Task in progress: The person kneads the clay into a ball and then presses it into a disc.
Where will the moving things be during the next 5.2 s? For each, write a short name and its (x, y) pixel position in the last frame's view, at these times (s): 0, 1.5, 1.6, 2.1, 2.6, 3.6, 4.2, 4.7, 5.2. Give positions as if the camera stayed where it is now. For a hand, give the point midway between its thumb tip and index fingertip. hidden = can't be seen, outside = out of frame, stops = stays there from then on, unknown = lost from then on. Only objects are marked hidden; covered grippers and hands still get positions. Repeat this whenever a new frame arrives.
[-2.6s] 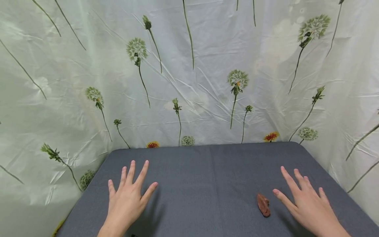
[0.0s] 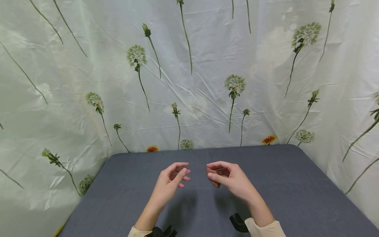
brown lump of clay: (214, 177) (194, 178) (195, 178) (200, 178) (207, 182) (198, 183) (192, 181) (201, 182) (214, 180)
left hand: (187, 167) (174, 151) unknown
right hand: (207, 172) (190, 169) (193, 165) (206, 156) (210, 151) (202, 157) (201, 159) (209, 155) (222, 149)

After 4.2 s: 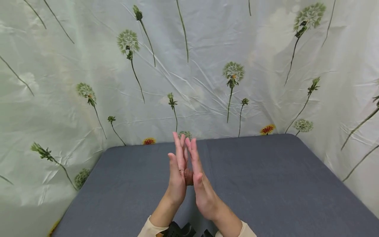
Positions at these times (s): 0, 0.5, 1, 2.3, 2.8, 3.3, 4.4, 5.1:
brown lump of clay: (189, 177) (196, 179) (210, 176) (213, 176) (205, 180) (190, 179) (206, 177) (197, 178)
left hand: (170, 142) (173, 146) (185, 152) (190, 154) (183, 148) (169, 143) (179, 151) (172, 147)
right hand: (199, 153) (207, 148) (221, 142) (221, 143) (210, 148) (197, 157) (213, 146) (209, 149)

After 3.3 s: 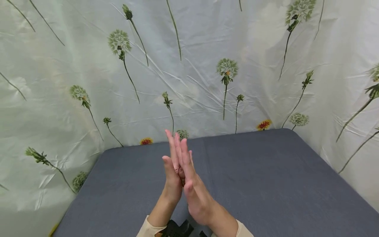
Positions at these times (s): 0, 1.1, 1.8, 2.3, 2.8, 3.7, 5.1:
brown lump of clay: (182, 177) (198, 175) (190, 176) (201, 175) (195, 176) (201, 175) (193, 174)
left hand: (162, 142) (170, 150) (164, 146) (173, 147) (169, 145) (173, 148) (167, 148)
right hand: (188, 155) (205, 144) (201, 146) (211, 141) (204, 146) (210, 139) (203, 142)

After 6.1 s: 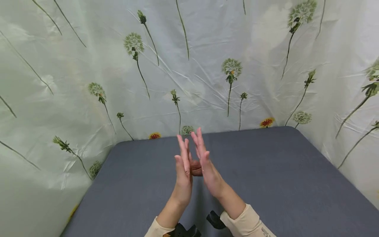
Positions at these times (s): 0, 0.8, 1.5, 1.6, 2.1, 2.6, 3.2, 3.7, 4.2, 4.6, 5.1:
brown lump of clay: (197, 169) (206, 161) (200, 159) (200, 161) (204, 159) (211, 156) (210, 153) (201, 151) (195, 152) (201, 153) (194, 154)
left hand: (175, 142) (188, 136) (185, 134) (185, 135) (187, 134) (196, 136) (195, 133) (186, 127) (175, 123) (182, 127) (177, 128)
right hand: (203, 139) (213, 136) (207, 139) (206, 140) (211, 137) (217, 133) (218, 128) (211, 128) (202, 133) (208, 128) (200, 132)

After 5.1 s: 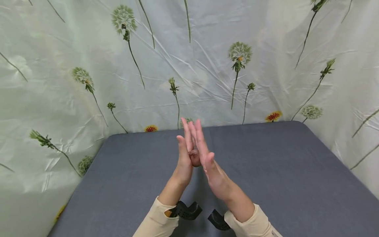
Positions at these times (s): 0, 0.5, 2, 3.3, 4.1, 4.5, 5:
brown lump of clay: (195, 159) (191, 158) (203, 160) (198, 156) (204, 151) (210, 152) (213, 151)
left hand: (175, 126) (165, 122) (183, 127) (178, 127) (188, 128) (197, 132) (198, 132)
right hand: (204, 133) (199, 135) (211, 133) (204, 134) (211, 128) (214, 125) (216, 123)

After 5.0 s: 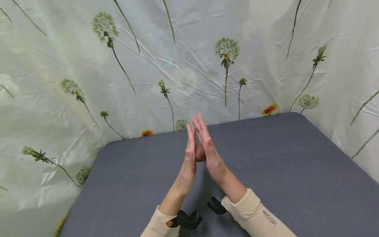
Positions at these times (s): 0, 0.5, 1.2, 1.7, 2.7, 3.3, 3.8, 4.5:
brown lump of clay: (200, 154) (190, 154) (197, 151) (196, 151) (194, 153) (197, 152) (199, 152) (194, 153)
left hand: (185, 135) (173, 131) (178, 133) (178, 135) (177, 134) (181, 136) (181, 139) (179, 136)
right hand: (201, 125) (194, 130) (202, 125) (203, 123) (199, 127) (201, 128) (203, 125) (196, 131)

